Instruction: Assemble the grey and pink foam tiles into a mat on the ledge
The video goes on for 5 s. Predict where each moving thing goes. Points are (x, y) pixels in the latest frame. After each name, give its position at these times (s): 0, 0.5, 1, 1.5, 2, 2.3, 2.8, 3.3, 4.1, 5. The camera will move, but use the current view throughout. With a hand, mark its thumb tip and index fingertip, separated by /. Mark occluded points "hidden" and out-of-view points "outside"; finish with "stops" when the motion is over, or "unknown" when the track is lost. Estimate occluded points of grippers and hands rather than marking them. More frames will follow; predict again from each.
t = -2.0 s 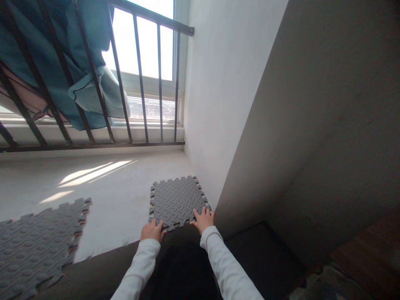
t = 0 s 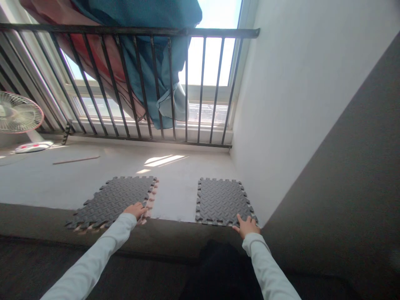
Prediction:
grey foam tile: (118, 200) (170, 198) (181, 201) (172, 197) stops
left hand: (137, 215)/(147, 211) (196, 213)/(199, 210) (211, 220)/(211, 217) (200, 211)/(201, 213) (200, 213)/(200, 215) (200, 212)/(199, 214) (197, 214)/(200, 214) (199, 223)/(200, 213) (199, 210)/(198, 202) (202, 208)/(200, 202)

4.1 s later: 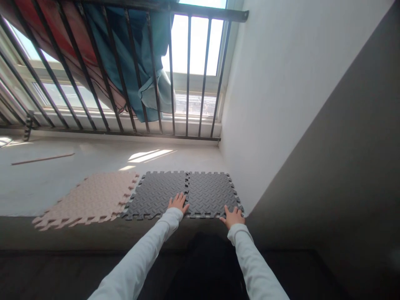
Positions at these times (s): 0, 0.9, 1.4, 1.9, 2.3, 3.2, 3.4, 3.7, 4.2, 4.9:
left hand: (188, 204)/(186, 196) (190, 202)/(189, 196) (184, 192)/(187, 190) (187, 190)/(189, 193) (186, 192)/(189, 193) (187, 186)/(188, 185) (187, 186)/(188, 187) (190, 189)/(189, 185) (189, 185)/(189, 181) (192, 182)/(191, 178)

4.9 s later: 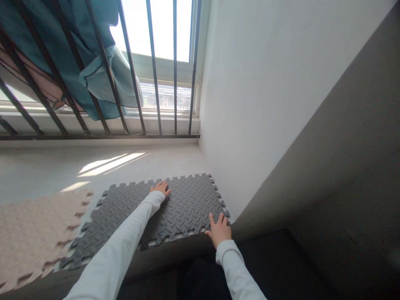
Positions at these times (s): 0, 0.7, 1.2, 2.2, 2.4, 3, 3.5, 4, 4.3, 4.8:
pink foam tile: (22, 242) (22, 242) (22, 242) (0, 247) (37, 226) (188, 187) (187, 185) (186, 165) stops
left hand: (170, 190)/(169, 185) (163, 247)/(160, 229) (89, 283)/(90, 256) (47, 256)/(48, 257) (84, 222)/(85, 221) (158, 224)/(148, 208) (143, 232)/(126, 214) stops
right hand: (208, 233)/(210, 214) (207, 232)/(211, 216) (204, 249)/(208, 228) (199, 223)/(198, 218) (201, 223)/(198, 219) (209, 220)/(208, 210) (196, 205)/(194, 205) (194, 182)/(193, 180) (192, 180)/(192, 177) (192, 179)/(193, 177)

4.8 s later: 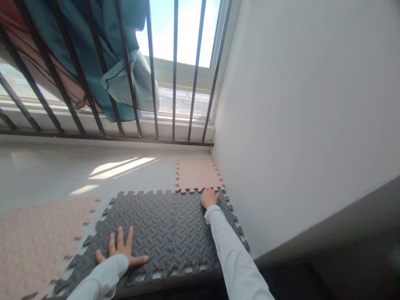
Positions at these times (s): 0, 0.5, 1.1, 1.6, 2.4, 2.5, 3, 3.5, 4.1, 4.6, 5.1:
right hand: (205, 194)/(205, 190) (203, 194)/(205, 190) (209, 195)/(215, 188) (204, 195)/(207, 188) (195, 194)/(197, 190) (192, 194)/(194, 188) (186, 196)/(190, 190) (176, 197)/(181, 189) (173, 200)/(180, 190) (167, 202)/(177, 190) (171, 205)/(175, 197)

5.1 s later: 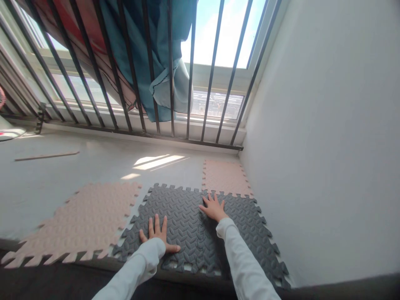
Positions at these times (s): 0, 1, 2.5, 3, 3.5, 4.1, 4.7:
pink foam tile: (86, 220) (81, 222) (91, 200) (168, 170) (186, 172) stops
left hand: (178, 248)/(165, 217) (118, 240)/(122, 229) (106, 197)/(102, 202) (186, 170)/(183, 173) (196, 183)/(191, 183) (197, 192)/(193, 191) (193, 190)/(191, 188)
right hand: (199, 203)/(203, 196) (215, 265)/(216, 244) (216, 266)/(213, 245) (213, 265)/(212, 245) stops

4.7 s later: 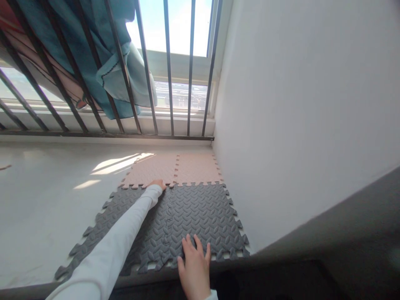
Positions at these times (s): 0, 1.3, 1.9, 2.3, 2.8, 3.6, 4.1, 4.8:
left hand: (165, 186)/(163, 185) (171, 186)/(176, 180) (175, 188)/(175, 179) (156, 189)/(157, 183) (158, 191)/(158, 186) (158, 191)/(159, 184) (161, 190)/(168, 184) (146, 187)/(145, 186)

